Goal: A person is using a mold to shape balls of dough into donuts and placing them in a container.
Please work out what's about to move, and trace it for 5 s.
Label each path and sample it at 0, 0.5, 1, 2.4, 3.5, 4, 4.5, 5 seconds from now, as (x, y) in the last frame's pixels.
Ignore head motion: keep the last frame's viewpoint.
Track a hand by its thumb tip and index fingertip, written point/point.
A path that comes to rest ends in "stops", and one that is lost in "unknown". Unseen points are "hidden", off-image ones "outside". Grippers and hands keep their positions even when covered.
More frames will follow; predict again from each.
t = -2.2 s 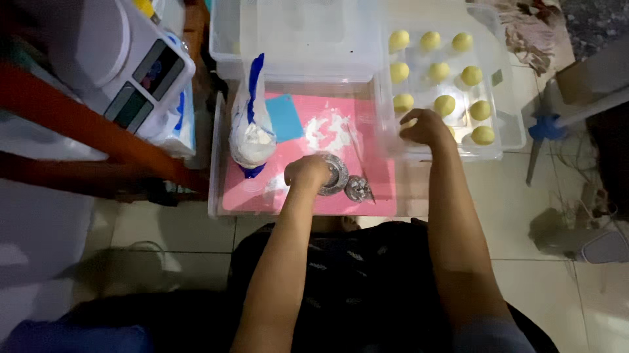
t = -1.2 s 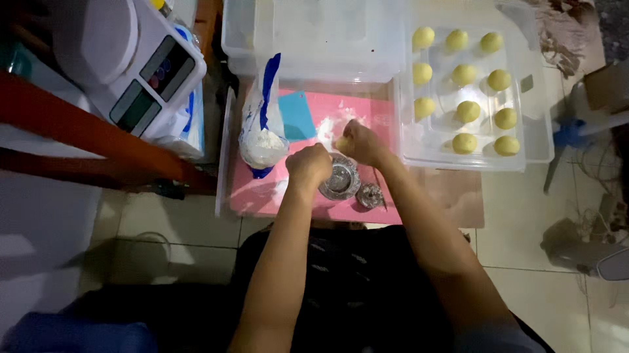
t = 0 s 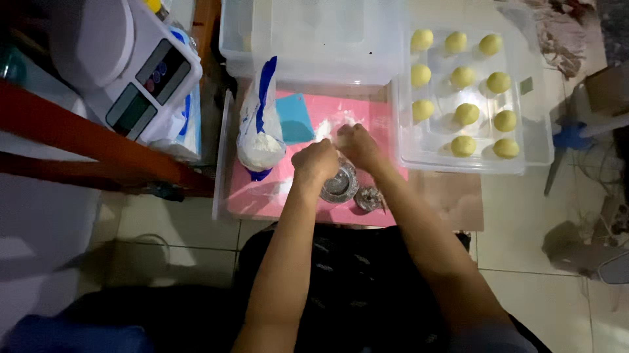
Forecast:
yellow dough ball: (340, 142) (349, 136) (351, 136) (330, 134) (338, 131) (346, 133) (357, 138) (338, 182)
right hand: (351, 146)/(343, 144) (352, 142)/(346, 129) (346, 143)/(345, 126) (332, 146)/(327, 139) (345, 133)/(346, 127) (352, 143)/(349, 136) (360, 131)/(362, 122) (330, 181)/(331, 170)

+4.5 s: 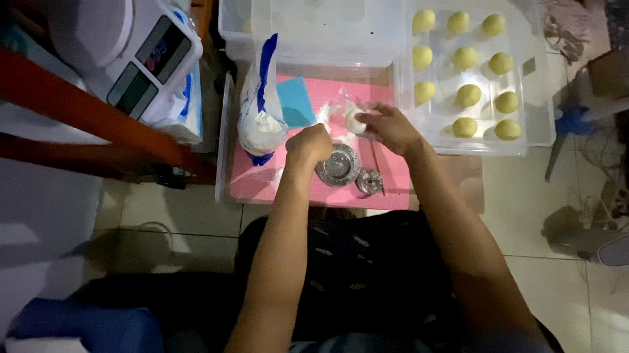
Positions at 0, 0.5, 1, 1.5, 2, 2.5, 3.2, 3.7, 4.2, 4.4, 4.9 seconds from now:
yellow dough ball: (356, 122) (336, 166) stops
small metal mold press: (369, 181) (369, 181) (369, 181) (363, 181) (361, 181) (344, 155) (334, 164) stops
left hand: (323, 143)/(320, 142) (324, 153)/(321, 150) (324, 151)/(322, 148) (340, 171)/(334, 147) (336, 154)/(337, 148) (314, 160)/(313, 147) (314, 163)/(312, 153) (312, 164)/(312, 155) (310, 173)/(311, 159) (316, 168)/(315, 154) (312, 173)/(314, 156)
right hand: (359, 115)/(361, 107) (329, 166)/(330, 155) (336, 167)/(333, 163) (356, 186)/(362, 164) (352, 185)/(365, 164) (342, 167)/(343, 141) (336, 169)/(331, 151) (332, 166)/(337, 149) (337, 175)/(334, 160) (335, 171)/(332, 156) (336, 174)/(331, 164)

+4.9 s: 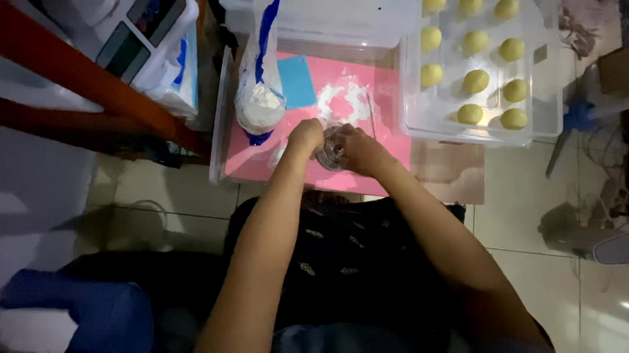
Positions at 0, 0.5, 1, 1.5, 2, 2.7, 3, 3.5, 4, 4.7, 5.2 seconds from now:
small metal mold press: (337, 147) (335, 148) (369, 150) (367, 163) stops
thin wooden skewer: (372, 126) (372, 126) (372, 126) (372, 126) (372, 126) (371, 117) (368, 94) (347, 135) (344, 134) (342, 137) (389, 174)
left hand: (312, 156)/(314, 139) (313, 158)/(314, 139) (323, 150)/(317, 139) (317, 147)/(314, 137) (317, 152)/(313, 139) (317, 147)/(314, 139) (321, 146)/(315, 139) (320, 141)/(317, 137) (316, 151)/(314, 141) stops
right hand: (336, 158)/(332, 147) (338, 160)/(331, 145) (363, 160)/(361, 143) (364, 166)/(375, 150) (348, 161)/(343, 152) (377, 135)/(379, 123) (374, 127)/(374, 110) (347, 150)/(354, 146) (346, 147)/(348, 147) (342, 148)/(345, 147) (385, 141)/(385, 147)

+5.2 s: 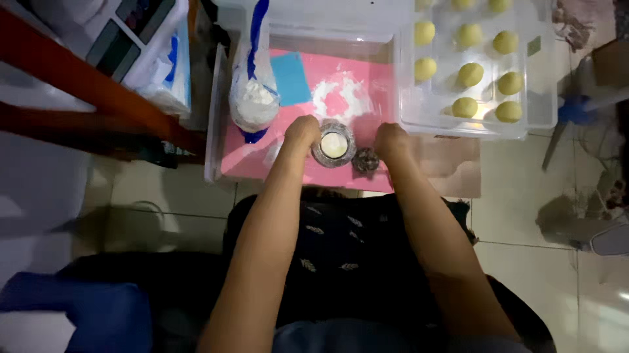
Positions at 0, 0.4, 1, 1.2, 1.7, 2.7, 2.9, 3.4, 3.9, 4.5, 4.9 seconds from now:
yellow dough ball: (334, 145) (334, 145) (333, 145) (333, 142) (339, 129) (360, 87) (362, 87) (353, 85) (340, 78) (348, 80) (352, 81)
round metal donut mold: (334, 144) (333, 144) (334, 145) (334, 145) (348, 103) (334, 151) stops
thin wooden skewer: (387, 173) (392, 149) stops
left hand: (314, 154)/(311, 141) (311, 159)/(310, 143) (316, 152)/(312, 154) (328, 146)/(316, 142) (354, 117)/(346, 102) (366, 96)/(360, 80) (371, 103)/(358, 81) (364, 92)/(345, 79) (350, 81)/(334, 83) (323, 50)/(322, 61) (333, 51)/(347, 84)
right hand: (382, 139)/(382, 145) (348, 162)/(346, 155) (339, 165)/(335, 150) (338, 165)/(335, 156) (365, 114)/(333, 118) (380, 80)/(363, 91) (379, 82)/(363, 93) (377, 83)/(355, 98) (367, 67)/(348, 75) (384, 42)/(345, 79) (392, 40)/(338, 78)

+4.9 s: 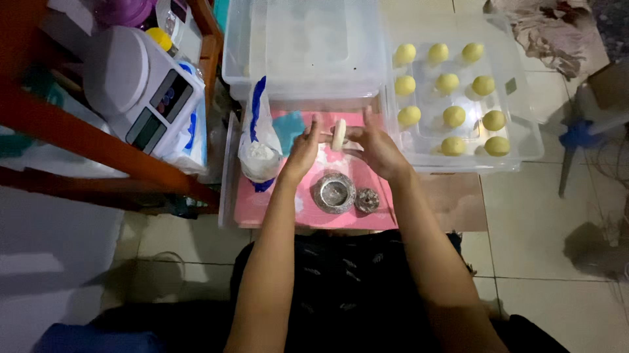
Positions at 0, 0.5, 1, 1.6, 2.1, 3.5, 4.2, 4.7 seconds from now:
yellow dough ball: (339, 134) (340, 137) (322, 131) (344, 137) (427, 128) (409, 142) stops
yellow dough ball: (453, 146) (453, 146) (453, 146) (453, 146) hidden (401, 107) (359, 136) (338, 150)
left hand: (321, 112)/(339, 135) (325, 108)/(339, 132) (302, 107)/(324, 122) (319, 111)/(334, 139) (320, 109)/(342, 136) (322, 134)/(315, 148) (324, 144)/(322, 154) (321, 145)/(319, 153)
right hand: (364, 101)/(327, 133) (360, 107)/(334, 135) (349, 113)/(337, 134) (339, 135)/(344, 122) (426, 122)/(430, 114) (390, 120)/(394, 100) (335, 166)/(342, 148) (332, 171)/(350, 160)

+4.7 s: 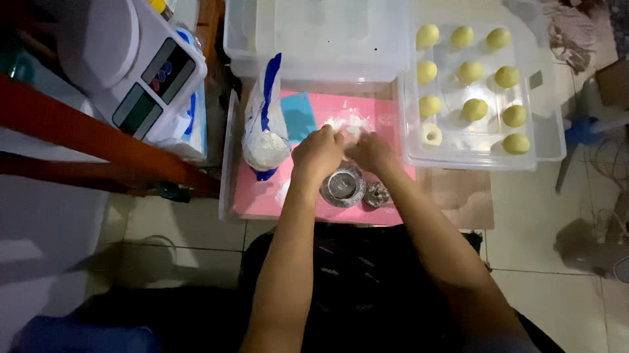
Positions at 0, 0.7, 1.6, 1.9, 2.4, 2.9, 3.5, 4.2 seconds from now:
yellow dough ball: (350, 137) hidden hidden (341, 132) (346, 132) (340, 129) (344, 184) (344, 186)
left hand: (337, 134)/(332, 142) (338, 132)/(334, 140) (337, 134)/(334, 139) (336, 135)/(331, 139) (335, 136)/(330, 141) (336, 131)/(331, 137) (346, 142)/(340, 144) (344, 178)/(332, 165)
right hand: (340, 159)/(359, 147) (340, 141)/(330, 132) (335, 152)/(336, 147) (346, 138)/(347, 125) (341, 140)/(345, 124) (339, 142)/(336, 119) (346, 194)/(348, 192) (369, 197)/(371, 176)

